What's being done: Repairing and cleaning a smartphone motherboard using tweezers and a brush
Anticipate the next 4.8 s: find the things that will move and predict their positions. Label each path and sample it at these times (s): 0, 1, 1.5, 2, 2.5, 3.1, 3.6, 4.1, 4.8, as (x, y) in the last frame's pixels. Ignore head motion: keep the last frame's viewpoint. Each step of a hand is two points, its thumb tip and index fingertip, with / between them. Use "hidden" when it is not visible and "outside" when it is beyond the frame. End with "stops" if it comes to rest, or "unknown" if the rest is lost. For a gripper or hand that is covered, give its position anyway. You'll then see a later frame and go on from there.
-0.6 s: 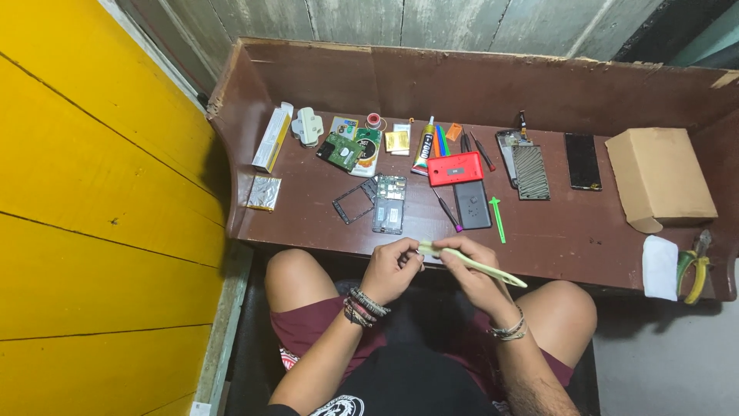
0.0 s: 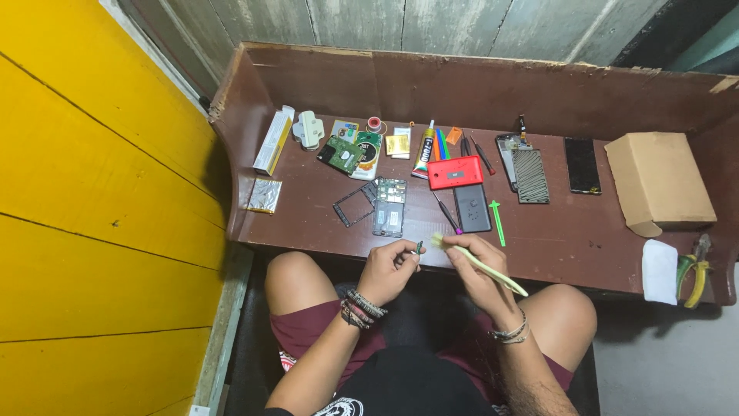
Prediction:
small phone circuit board: (418, 248) (417, 253) (422, 251) (421, 252) (417, 254) (419, 249) (412, 245) (413, 249) (426, 264)
left hand: (415, 256)/(421, 254) (419, 260)/(424, 256) (417, 259)/(425, 256) (416, 259)/(423, 256) (421, 260)/(427, 259) (415, 256)/(422, 254) (413, 250)/(418, 249) (414, 249)/(419, 246) (430, 267)/(437, 260)
right hand: (452, 247)/(443, 239) (442, 253)/(434, 247) (453, 246)/(445, 237) (449, 250)/(440, 242) (441, 256)/(433, 249) (450, 249)/(442, 241) (440, 260)/(432, 252) (440, 259)/(430, 254) (434, 264)/(432, 275)

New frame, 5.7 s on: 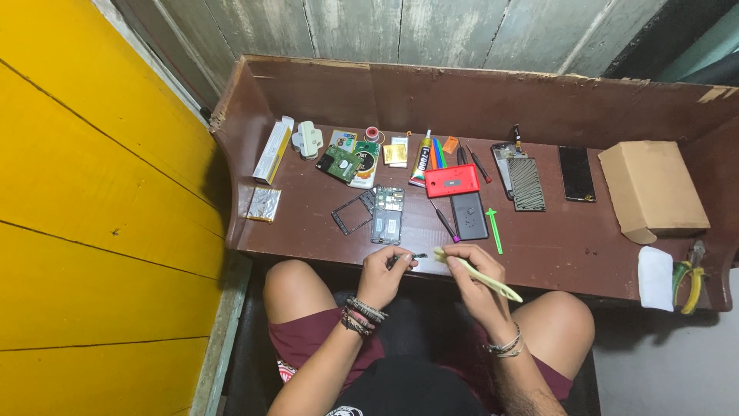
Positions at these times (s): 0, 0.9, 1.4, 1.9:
pale green cleaning brush: (478, 275) (458, 282) (452, 282) (450, 275)
right hand: (450, 256)/(443, 252) (430, 264)/(424, 258) (425, 266)/(418, 263) (428, 261)/(425, 258)

